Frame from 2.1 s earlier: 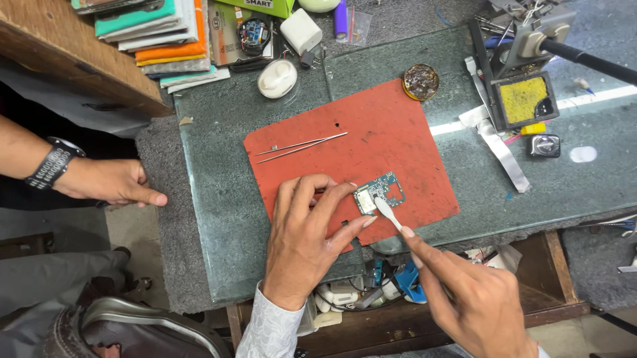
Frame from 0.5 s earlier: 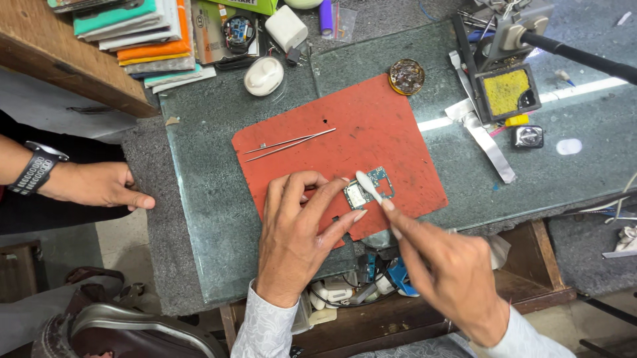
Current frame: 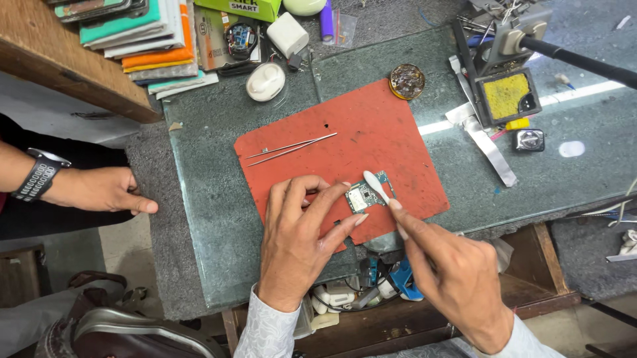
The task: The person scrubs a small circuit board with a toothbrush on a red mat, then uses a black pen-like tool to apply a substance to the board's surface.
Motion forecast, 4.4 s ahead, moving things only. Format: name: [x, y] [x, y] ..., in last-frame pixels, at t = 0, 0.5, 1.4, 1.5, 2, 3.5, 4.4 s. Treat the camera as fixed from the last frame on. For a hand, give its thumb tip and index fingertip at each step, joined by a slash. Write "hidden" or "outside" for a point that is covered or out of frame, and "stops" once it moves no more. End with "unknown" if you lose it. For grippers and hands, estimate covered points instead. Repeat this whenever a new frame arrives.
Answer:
white and yellow toothbrush: [386, 199] [390, 214] [381, 206] [390, 221] [388, 221] [391, 212] [396, 223]
right hand: [410, 240]/[397, 205] [409, 250]/[396, 216] [404, 248]/[391, 212] [413, 259]/[398, 220] [410, 259]/[394, 219] [411, 248]/[398, 210] [416, 262]/[404, 221]

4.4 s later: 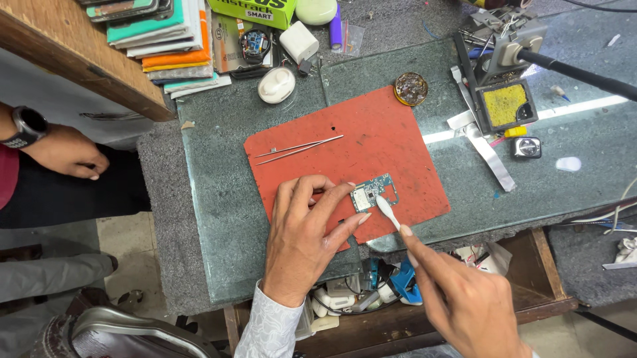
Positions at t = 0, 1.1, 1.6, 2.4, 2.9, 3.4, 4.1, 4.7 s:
white and yellow toothbrush: [397, 225] [396, 213] [396, 213] [383, 210] [397, 190] [387, 202] [399, 197] [386, 208]
right hand: [416, 263]/[405, 223] [417, 254]/[405, 211] [414, 251]/[405, 210] [406, 249]/[393, 208] [412, 240]/[405, 203] [408, 241]/[397, 201] [421, 240]/[410, 204] [413, 244]/[401, 208]

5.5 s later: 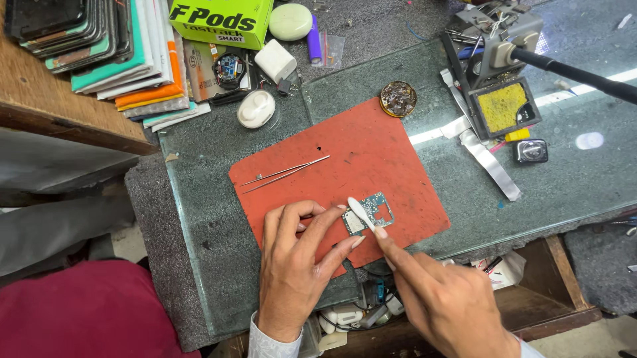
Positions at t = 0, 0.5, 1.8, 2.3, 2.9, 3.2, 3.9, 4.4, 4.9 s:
bunch of small LCD screens: hidden [47, 218] [240, 173] [227, 173] [235, 172] [227, 172] [215, 206] [221, 214] [220, 211]
left hand: [358, 244]/[341, 208] [354, 245]/[325, 205] [260, 172]/[235, 159] [237, 172]/[212, 164] [250, 172]/[232, 163] [232, 169]/[219, 154] [234, 203]/[203, 190] [232, 223]/[204, 207] [236, 221]/[203, 205]
right hand: [399, 275]/[384, 231] [397, 264]/[381, 224] stops

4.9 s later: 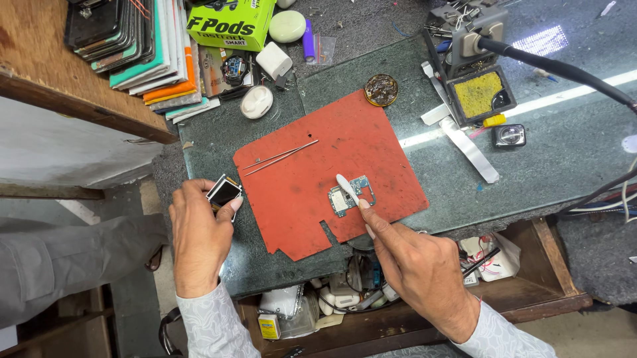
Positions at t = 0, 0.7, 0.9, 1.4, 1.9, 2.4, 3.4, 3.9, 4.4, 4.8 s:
bunch of small LCD screens: [225, 192] [210, 179] [240, 105] [370, 8] [363, 23] stops
left hand: [238, 201]/[210, 186] [215, 176]/[203, 165] [247, 110]/[234, 94] [365, 6]/outside [331, 197]/[326, 167] [340, 219]/[327, 182] [335, 217]/[325, 186] stops
right hand: [376, 236]/[363, 199] [377, 236]/[365, 198] [377, 237]/[366, 197] [381, 237]/[370, 197] [375, 234]/[361, 197] [371, 229]/[357, 193] [380, 253]/[364, 211] [377, 252]/[362, 208] [378, 249]/[362, 203] [371, 240]/[359, 201]

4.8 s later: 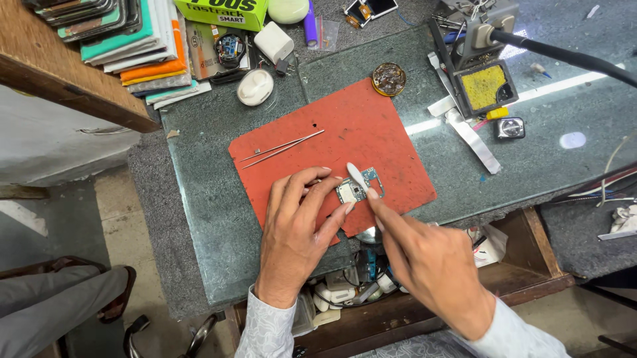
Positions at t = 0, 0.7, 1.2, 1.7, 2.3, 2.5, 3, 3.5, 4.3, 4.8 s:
white and yellow toothbrush: [366, 189] [367, 189] [368, 191] [368, 190] [375, 202] [383, 214] [375, 215] [377, 202] [368, 188] [370, 191]
right hand: [386, 233]/[375, 193] [386, 234]/[374, 193] [387, 236]/[374, 197] [387, 235]/[375, 193] [393, 252]/[378, 202] [400, 259]/[386, 213] [396, 259]/[376, 211] [395, 247]/[381, 201] [387, 232]/[375, 191] [390, 234]/[376, 194]

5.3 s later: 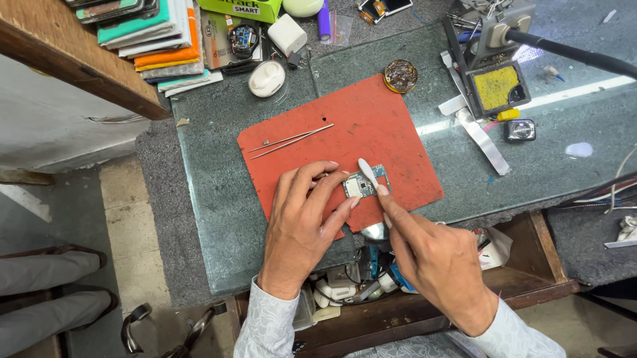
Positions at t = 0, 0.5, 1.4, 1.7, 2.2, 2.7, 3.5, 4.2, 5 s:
white and yellow toothbrush: [377, 186] [419, 166] [402, 155] stops
left hand: [355, 206]/[345, 176] [367, 218]/[346, 176] [345, 197]/[335, 172] [351, 191]/[334, 167] [352, 191]/[326, 172] [356, 190]/[327, 173] [353, 197]/[328, 174] [352, 184]/[330, 172] [353, 187]/[332, 174]
right hand: [394, 228]/[384, 190] [444, 200]/[433, 161] [404, 135]/[421, 146] [404, 135]/[424, 142] [390, 158]/[416, 147] [390, 182]/[395, 162] [398, 169]/[402, 164] [399, 165]/[406, 160] [398, 172]/[405, 164]

